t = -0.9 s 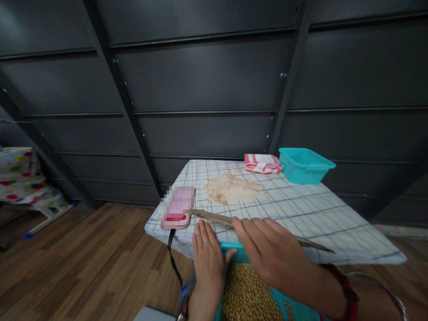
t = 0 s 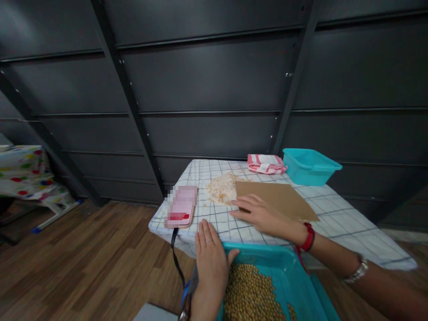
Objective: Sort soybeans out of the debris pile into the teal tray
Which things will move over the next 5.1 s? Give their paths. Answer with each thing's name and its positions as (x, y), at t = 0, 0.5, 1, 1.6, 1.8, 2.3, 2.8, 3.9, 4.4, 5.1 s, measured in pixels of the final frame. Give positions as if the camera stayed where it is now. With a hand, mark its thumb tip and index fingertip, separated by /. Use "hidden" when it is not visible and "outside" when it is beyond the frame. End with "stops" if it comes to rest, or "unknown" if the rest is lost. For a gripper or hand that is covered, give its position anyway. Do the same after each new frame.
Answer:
brown cardboard sheet: (273, 199) (273, 199) (273, 199) (273, 199) (273, 199) (274, 197) (276, 189) (260, 192) (255, 188) (254, 194)
right hand: (245, 217)/(232, 215) (223, 225)/(214, 223) (223, 209)/(218, 206) (217, 210)/(211, 202) (228, 206)/(220, 198) (285, 210)/(271, 204) (287, 198)/(277, 191) (278, 196)/(263, 195) (269, 191)/(256, 190) (272, 198)/(258, 197)

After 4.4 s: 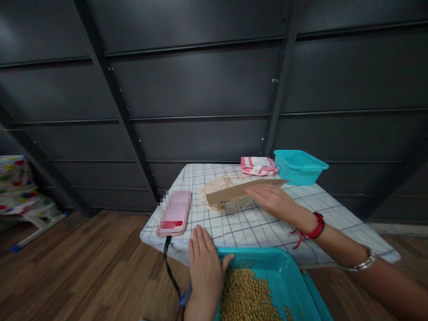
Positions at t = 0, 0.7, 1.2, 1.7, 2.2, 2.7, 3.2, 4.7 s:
brown cardboard sheet: (243, 191) (243, 197) (258, 208) (256, 207) (253, 203) (264, 214) (267, 220) (275, 230)
right hand: (257, 194)/(246, 193) (260, 200)/(247, 199) (285, 211)/(263, 207) (278, 213)/(262, 211) (274, 207)/(258, 205) (296, 219)/(275, 216) (299, 228)/(278, 225) (311, 241)/(287, 234)

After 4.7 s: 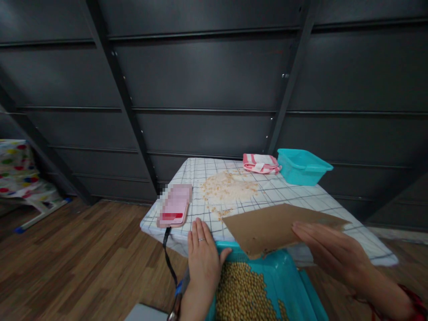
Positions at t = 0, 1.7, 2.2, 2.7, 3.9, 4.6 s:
brown cardboard sheet: (278, 227) (286, 226) (288, 227) (290, 229) (269, 211) (275, 215)
right hand: (315, 240)/(290, 232) (326, 241)/(304, 233) unknown

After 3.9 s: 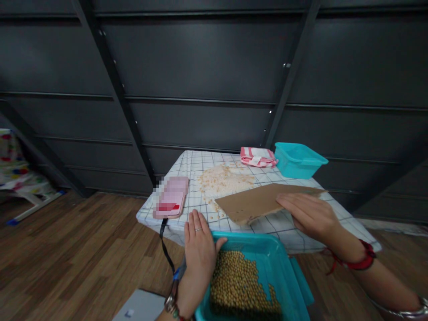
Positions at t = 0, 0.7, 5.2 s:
brown cardboard sheet: (264, 201) (270, 204) (280, 220)
right hand: (297, 206)/(274, 202) (308, 213)/(283, 207) (318, 224)/(296, 220)

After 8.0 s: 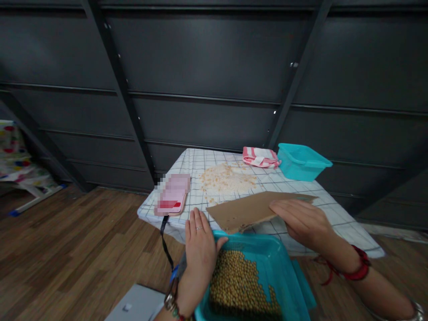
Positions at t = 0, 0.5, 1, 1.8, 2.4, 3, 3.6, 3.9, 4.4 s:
brown cardboard sheet: (257, 209) (268, 222) (291, 225) (277, 221) (276, 210) (280, 225) (282, 213) (285, 214) (276, 210)
left hand: (225, 233)/(202, 211) (214, 233)/(201, 212) (222, 232)/(202, 211) (220, 234)/(202, 211) (223, 234)/(202, 211) (220, 231)/(203, 211) (221, 236)/(204, 211) (220, 232)/(206, 210) (218, 232)/(206, 210)
right hand: (290, 213)/(269, 210) (301, 228)/(280, 224) (336, 232)/(312, 222) (308, 233)/(285, 229) (310, 213)/(286, 212) (317, 230)/(295, 230) (315, 216)/(293, 217) (317, 219)/(295, 219) (301, 223)/(281, 218)

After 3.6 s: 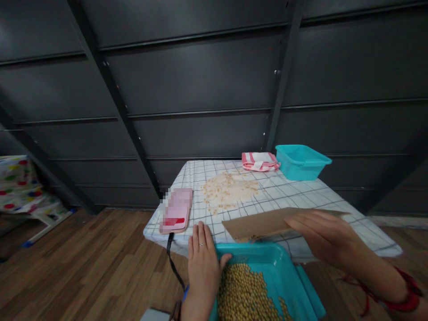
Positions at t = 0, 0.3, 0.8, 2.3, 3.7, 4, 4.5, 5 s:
brown cardboard sheet: (278, 223) (281, 224) (272, 220) (249, 189) (251, 194) (250, 195) (248, 198) (246, 201)
right hand: (309, 224)/(288, 226) (312, 227)/(291, 228) (297, 232)/(279, 228) (258, 194)/(244, 192) (263, 197)/(250, 194) (263, 198)/(250, 196) (263, 201)/(248, 200) (263, 203)/(249, 202)

